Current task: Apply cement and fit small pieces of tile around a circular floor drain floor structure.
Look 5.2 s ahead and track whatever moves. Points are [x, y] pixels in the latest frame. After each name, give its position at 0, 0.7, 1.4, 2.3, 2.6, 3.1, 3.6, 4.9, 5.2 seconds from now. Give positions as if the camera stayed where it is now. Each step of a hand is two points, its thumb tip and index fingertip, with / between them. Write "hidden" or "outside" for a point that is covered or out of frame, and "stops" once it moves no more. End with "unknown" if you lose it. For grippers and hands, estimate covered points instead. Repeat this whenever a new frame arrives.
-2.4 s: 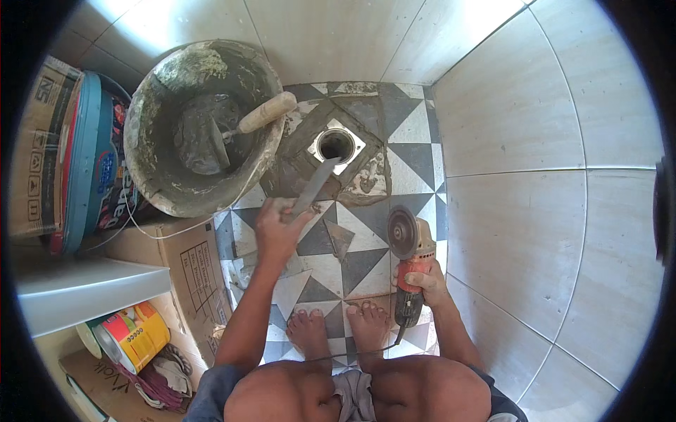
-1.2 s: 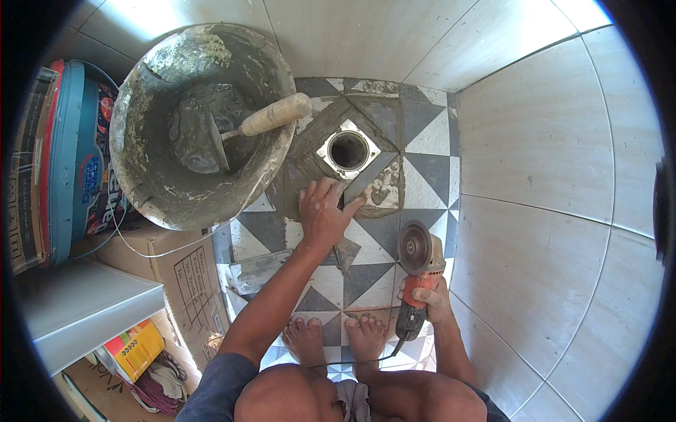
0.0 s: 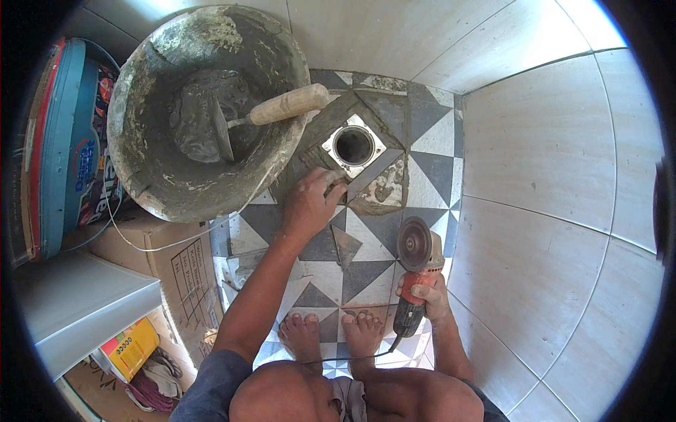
orange and black angle grinder: hidden [416, 279] [409, 292] [405, 278] [398, 280] [403, 279] [414, 284] [409, 288] [407, 289]
narrow gray tile strip: [370, 174] [375, 172] [282, 209] [277, 214] [277, 214] [277, 214] [277, 214] [289, 208] [358, 212]
left hand: [343, 187]/[338, 176] [356, 197]/[341, 179] [271, 235]/[261, 223] [393, 338]/[392, 322] [389, 342]/[386, 320] [386, 342]/[372, 306] [362, 277]/[348, 260] [285, 221]/[272, 205] [336, 223]/[333, 207]

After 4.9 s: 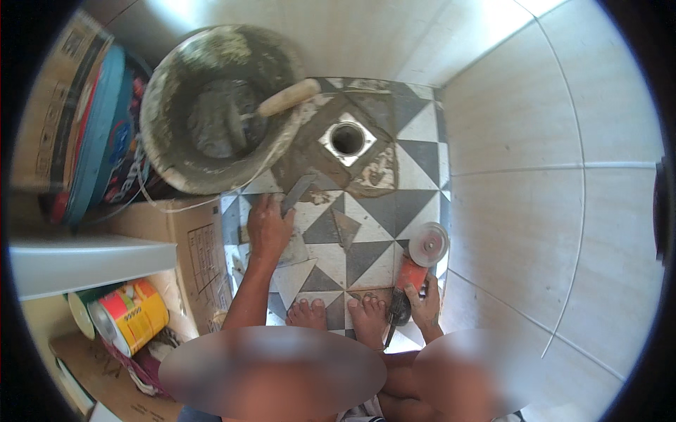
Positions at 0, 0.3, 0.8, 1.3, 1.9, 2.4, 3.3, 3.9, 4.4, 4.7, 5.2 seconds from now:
narrow gray tile strip: [295, 196] [354, 193] [379, 194] [385, 184] [372, 165] [372, 152] [373, 156] [371, 154] [373, 154] [376, 153] [370, 157]
left hand: [292, 212]/[279, 198] [337, 209]/[334, 194] [357, 207]/[359, 191] [366, 197]/[366, 179] [363, 181]/[352, 168] [361, 169]/[353, 157] [364, 166]/[371, 150] [364, 165]/[369, 149] [353, 173]/[367, 158] stops
right hand: [407, 285]/[423, 273] [410, 288]/[424, 274] [406, 289]/[419, 274] [409, 287]/[419, 276] [417, 282]/[426, 270] [415, 281]/[423, 270] [415, 280]/[423, 267] [414, 278]/[421, 266] [411, 278]/[422, 264] [412, 277]/[421, 264] [438, 269]/[450, 256]

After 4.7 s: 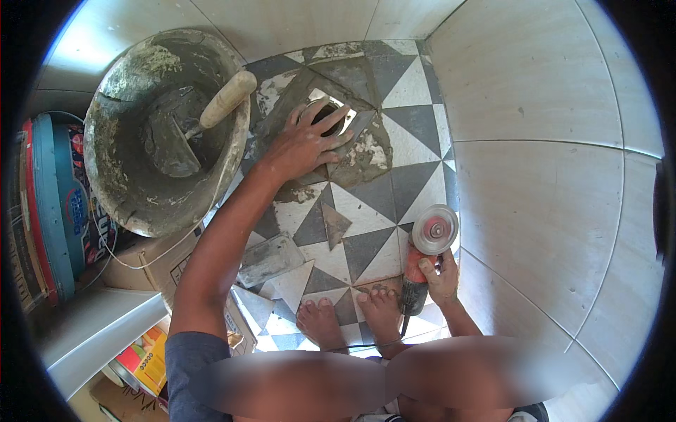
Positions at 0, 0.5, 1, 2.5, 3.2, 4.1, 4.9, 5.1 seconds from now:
narrow gray tile strip: [357, 130] [349, 137] [338, 141] [334, 143] [337, 143] [348, 136] stops
left hand: [334, 159]/[349, 136] [339, 160]/[345, 138] [348, 191]/[337, 174] [339, 159]/[333, 149] [342, 168]/[343, 148] [339, 169]/[346, 140] [353, 202]/[349, 174] [347, 206]/[347, 180]
right hand: [420, 261]/[430, 242] [448, 253]/[461, 234] [349, 147]/[360, 119] [357, 140]/[356, 122] [356, 146]/[361, 121] [375, 151]/[376, 131] [346, 163]/[351, 148] [357, 185]/[362, 160]

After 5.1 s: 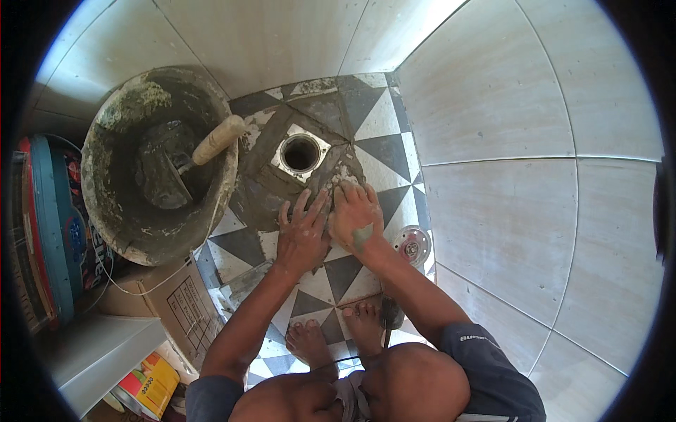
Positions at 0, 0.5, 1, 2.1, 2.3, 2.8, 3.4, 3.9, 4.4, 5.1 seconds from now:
wooden-handled trowel: [192, 162] [192, 162] [192, 162] [183, 161] [209, 147] [408, 164] [403, 171] [406, 178] [399, 179] [395, 180]
left hand: [328, 233]/[326, 209] [321, 226]/[322, 196] [321, 226]/[321, 203] [333, 198]/[328, 177] [346, 198]/[341, 178] [341, 198]/[338, 176] [342, 198]/[333, 167] [344, 198]/[343, 154] [342, 192]/[343, 157] [341, 191]/[344, 160]
right hand: [336, 213]/[340, 191] [310, 204]/[316, 187] [319, 153]/[328, 162] [185, 168]/[180, 157] [216, 146]/[216, 139] [379, 161]/[377, 151] [364, 176]/[364, 163] [371, 171]/[371, 157] [367, 175]/[365, 161] [364, 181]/[364, 167]

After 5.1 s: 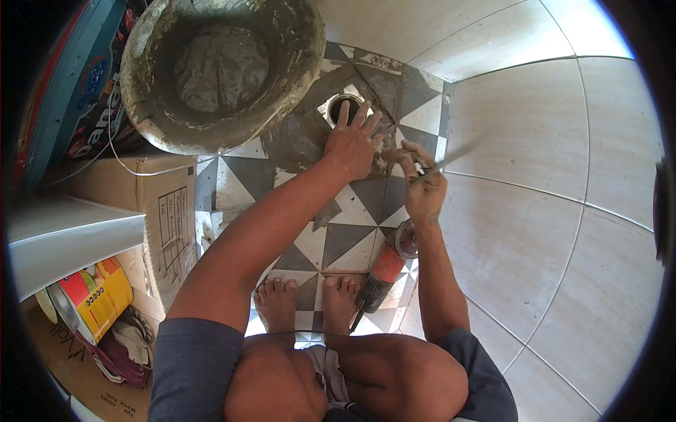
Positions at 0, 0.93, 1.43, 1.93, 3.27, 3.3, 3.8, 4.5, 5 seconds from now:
wooden-handled trowel: [427, 171] [431, 174] [427, 166] [431, 170] [425, 161] [423, 158] [428, 139] [395, 110] [432, 144]
left hand: [366, 164]/[379, 137] [366, 175]/[373, 149] [362, 153]/[367, 135] [365, 171]/[380, 146] [361, 151]/[363, 134] [360, 150]/[362, 133] [357, 149]/[359, 138] [358, 149]/[361, 135] [356, 136]/[356, 129]
right hand: [400, 160]/[403, 149] [411, 154]/[415, 141] [408, 152]/[409, 141] [410, 158]/[410, 147] [407, 155]/[412, 145] [406, 153]/[411, 143] [405, 129]/[406, 118] [385, 119]/[388, 113] [412, 137]/[413, 130]

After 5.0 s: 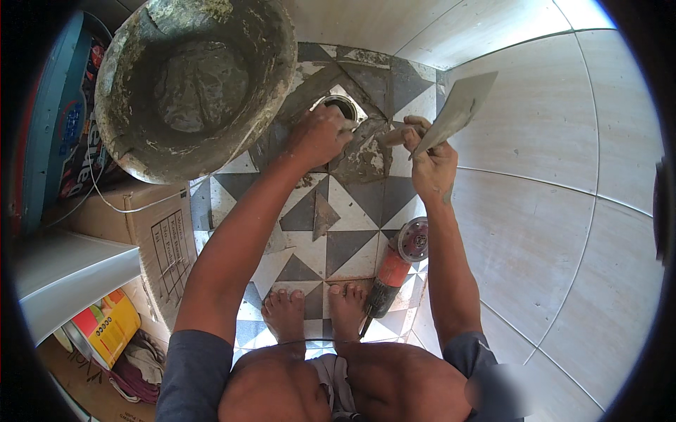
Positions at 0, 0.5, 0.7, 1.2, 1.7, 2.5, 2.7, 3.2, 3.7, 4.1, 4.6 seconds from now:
wooden-handled trowel: [429, 137] [416, 149] [423, 149] [416, 160] [415, 155] [414, 153] [414, 154] [427, 162] [427, 162] [416, 182] [392, 180]
left hand: [349, 136]/[348, 128] [339, 147]/[344, 135] [340, 149]/[347, 135] [351, 153]/[352, 137] [351, 152]/[354, 135] [338, 154]/[341, 144] [339, 152]/[342, 135] [345, 158]/[350, 138] [344, 159]/[350, 138] [337, 172]/[350, 138] [333, 174]/[350, 138]
right hand: [407, 132]/[408, 124] [395, 145]/[397, 138] [401, 144]/[403, 134] [398, 156]/[401, 145] [398, 151]/[399, 140] [394, 150]/[397, 138] [394, 151]/[398, 139] [404, 150]/[407, 137] [406, 152]/[409, 139] [394, 169]/[397, 155] [368, 174]/[373, 156]

